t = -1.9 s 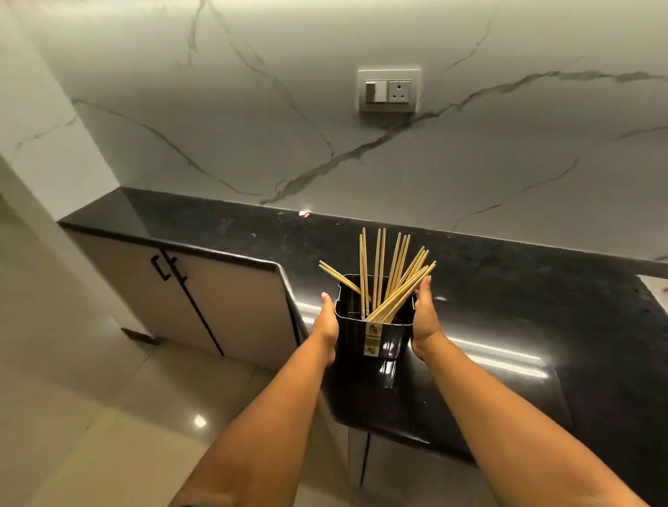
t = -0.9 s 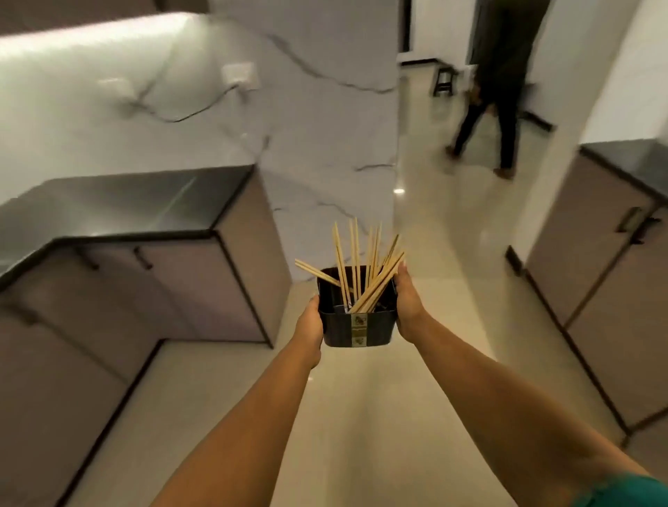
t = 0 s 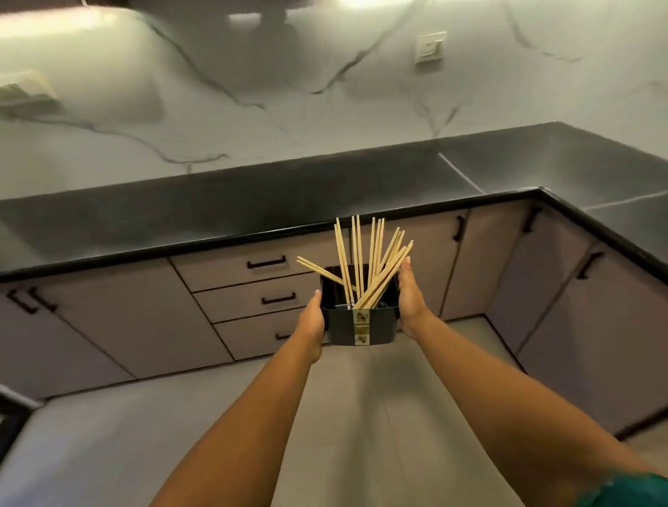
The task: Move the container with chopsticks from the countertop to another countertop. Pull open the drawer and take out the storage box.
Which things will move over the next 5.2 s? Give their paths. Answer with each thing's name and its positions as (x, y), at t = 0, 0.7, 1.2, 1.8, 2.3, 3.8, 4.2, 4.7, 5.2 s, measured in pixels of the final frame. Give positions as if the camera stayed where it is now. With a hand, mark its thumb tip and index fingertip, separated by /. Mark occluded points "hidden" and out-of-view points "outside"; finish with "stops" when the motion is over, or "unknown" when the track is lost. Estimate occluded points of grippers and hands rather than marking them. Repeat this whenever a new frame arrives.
black chopstick container: (360, 310) (267, 226) (255, 196) stops
drawer with white interior: (256, 263) (256, 263) (256, 263) (256, 263) (265, 259) (263, 322) stops
left hand: (320, 291)/(329, 299) (228, 209)/(232, 222) (225, 181)/(231, 195) (221, 183)/(219, 185) (253, 269)/(257, 256) (232, 410)/(247, 395) (227, 346)/(230, 347) (217, 287)/(216, 283) (224, 306)/(230, 306)
right hand: (402, 260)/(375, 265) (283, 180)/(269, 183) (270, 156)/(265, 166) (280, 165)/(283, 172) (268, 263)/(264, 258) (278, 412)/(274, 391) (235, 345)/(239, 350) (285, 269)/(288, 269) (305, 292)/(306, 292)

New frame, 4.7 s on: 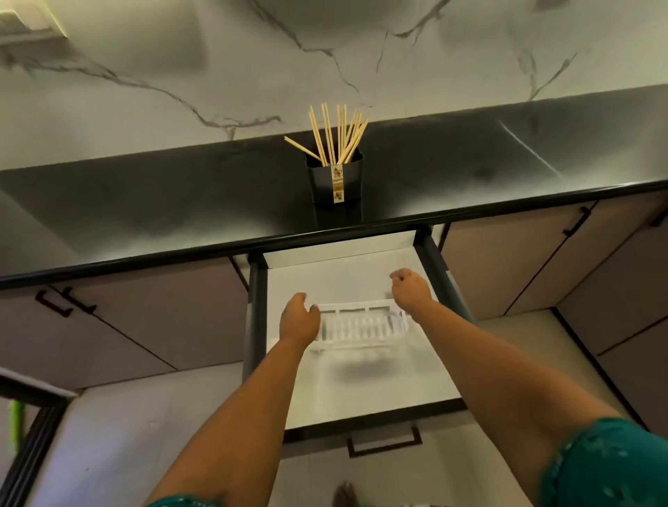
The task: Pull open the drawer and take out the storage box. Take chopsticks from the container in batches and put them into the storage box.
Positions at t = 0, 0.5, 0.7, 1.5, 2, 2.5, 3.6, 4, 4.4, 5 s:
bunch of wooden chopsticks: hidden hidden hidden (354, 142) (352, 140) (345, 102) (315, 264) (346, 295) (352, 312) (351, 322)
left hand: (313, 308)/(306, 300) (310, 324)/(316, 323) (311, 322)/(295, 308) (338, 138)/(338, 131) (332, 148)/(332, 141) (344, 94)/(351, 95) (340, 262)/(347, 262) (299, 295)/(303, 291) (343, 320)/(335, 308) (342, 325)/(331, 317)
right hand: (398, 284)/(395, 281) (405, 306)/(402, 304) (399, 297)/(404, 289) (348, 133)/(360, 144) (354, 117)/(360, 124) (328, 53)/(327, 58) (347, 286)/(350, 259) (383, 301)/(379, 293) (382, 307)/(375, 303) (375, 315)/(367, 308)

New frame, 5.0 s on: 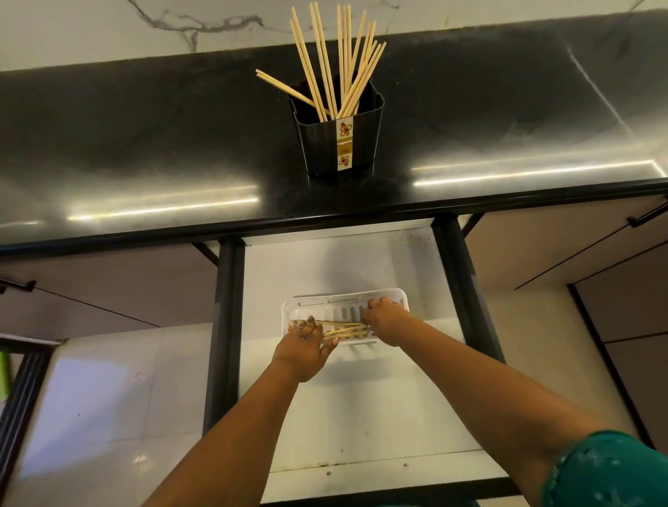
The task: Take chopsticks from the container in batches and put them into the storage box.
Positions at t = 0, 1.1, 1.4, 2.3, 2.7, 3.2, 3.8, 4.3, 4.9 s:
bunch of wooden chopsticks: hidden hidden hidden (351, 83) (352, 88) (354, 67) (352, 39) (283, 234) (285, 259)
left hand: (332, 339)/(320, 321) (337, 195)/(332, 176) (324, 103)/(321, 62) (314, 136)/(327, 119) (312, 144)/(328, 121) (316, 133)/(323, 101) (365, 57)/(375, 66) (301, 219)/(304, 213) (309, 256)/(316, 250)
right hand: (374, 324)/(365, 311) (338, 185)/(338, 189) (355, 82)/(352, 84) (362, 69)/(379, 41) (351, 76)/(374, 31) (372, 30)/outside outside (441, 263)/(417, 265) (368, 275)/(366, 251)

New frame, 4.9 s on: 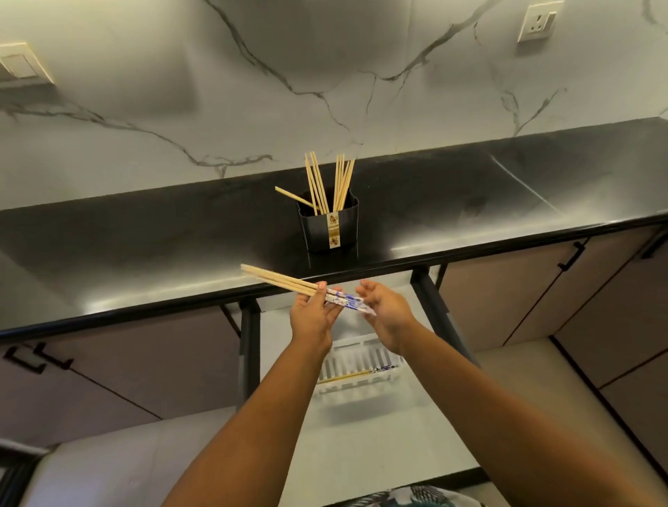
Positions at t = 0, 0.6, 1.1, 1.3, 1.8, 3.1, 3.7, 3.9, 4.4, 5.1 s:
bunch of wooden chopsticks: (308, 289) (336, 330) (347, 359) (347, 367) (345, 363) (351, 369) stops
bunch of wooden chopsticks: hidden hidden hidden hidden hidden hidden hidden (344, 183) (345, 187) (328, 178)
left hand: (323, 288)/(326, 286) (309, 326)/(311, 327) (308, 360)/(304, 369) (305, 373)/(301, 374) (304, 372)/(303, 372) (314, 337)/(303, 329) (327, 207)/(323, 193) (328, 201)/(311, 174) (332, 190)/(316, 168) (334, 174)/(336, 177)
right hand: (364, 299)/(360, 286) (366, 344)/(358, 330) (376, 360)/(365, 348) (374, 359)/(361, 349) (359, 359)/(356, 357) (352, 332)/(343, 328) (339, 201)/(335, 200) (351, 189)/(353, 181) (340, 176)/(347, 178) (317, 143)/(314, 139)

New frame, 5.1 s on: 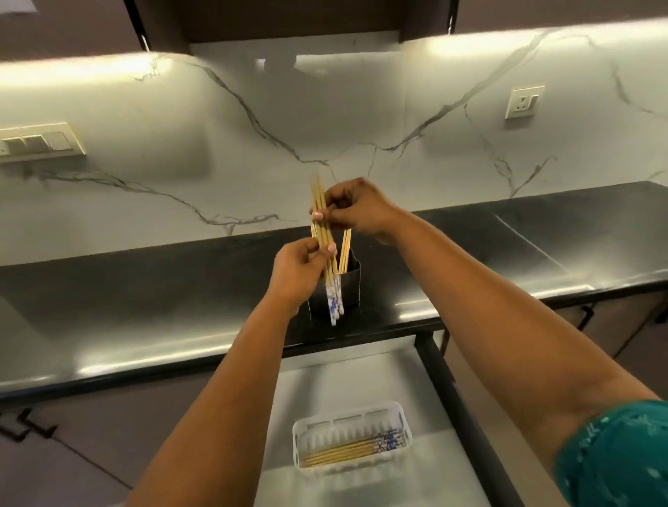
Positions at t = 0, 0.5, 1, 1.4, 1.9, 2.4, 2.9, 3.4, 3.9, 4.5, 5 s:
bunch of wooden chopsticks: (327, 253) (308, 333) (342, 335) (320, 366) (340, 412) (353, 431) (350, 432) stops
left hand: (332, 250)/(335, 251) (305, 323)/(307, 318) (356, 337)/(361, 329) (349, 363)/(348, 354) (299, 406)/(303, 405) (285, 432)/(284, 433) (300, 447)/(302, 442) (302, 445)/(302, 436) stops
right hand: (316, 222)/(314, 218) (403, 334)/(376, 334) (426, 316)/(397, 319) (365, 393)/(362, 343) (377, 422)/(367, 406) (388, 436)/(380, 421) (382, 435)/(370, 419) (371, 427)/(361, 421) (363, 427)/(354, 423) (357, 433)/(355, 434) (354, 434)/(351, 436)

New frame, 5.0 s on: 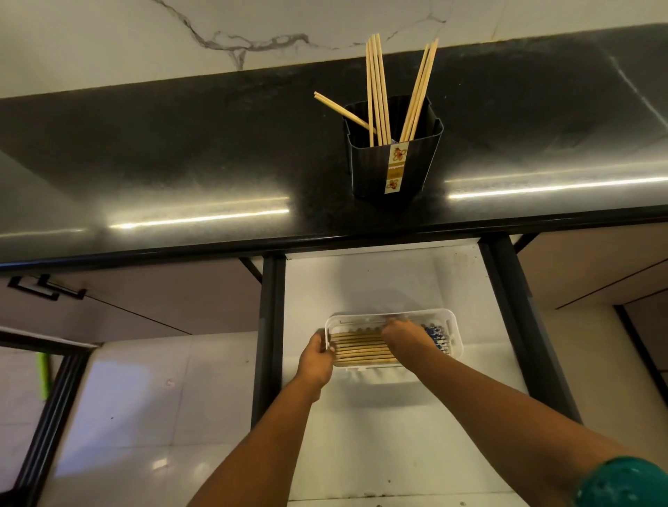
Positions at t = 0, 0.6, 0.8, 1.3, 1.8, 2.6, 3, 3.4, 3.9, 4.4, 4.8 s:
bunch of wooden chopsticks: (419, 94) (419, 94) (419, 94) (419, 94) (419, 94) (421, 99) (417, 23) (460, 220) (412, 297) (382, 337) (391, 334)
left hand: (334, 344)/(333, 330) (337, 345)/(327, 331) (344, 350)/(325, 324) (372, 353)/(354, 321) (377, 166)/(378, 176) (341, 144)/(312, 102) (397, 66)/(390, 51) (473, 222)/(475, 218) (451, 308)/(455, 301) (411, 339)/(416, 338) (315, 325)/(316, 322)
right hand: (394, 336)/(389, 335) (398, 337)/(394, 326) (390, 352)/(404, 331) (400, 327)/(407, 329) (398, 150)/(401, 158) (417, 64)/(418, 73) outside (459, 139)/(433, 140) (516, 296)/(477, 298) (420, 358)/(412, 329) (432, 340)/(420, 326)

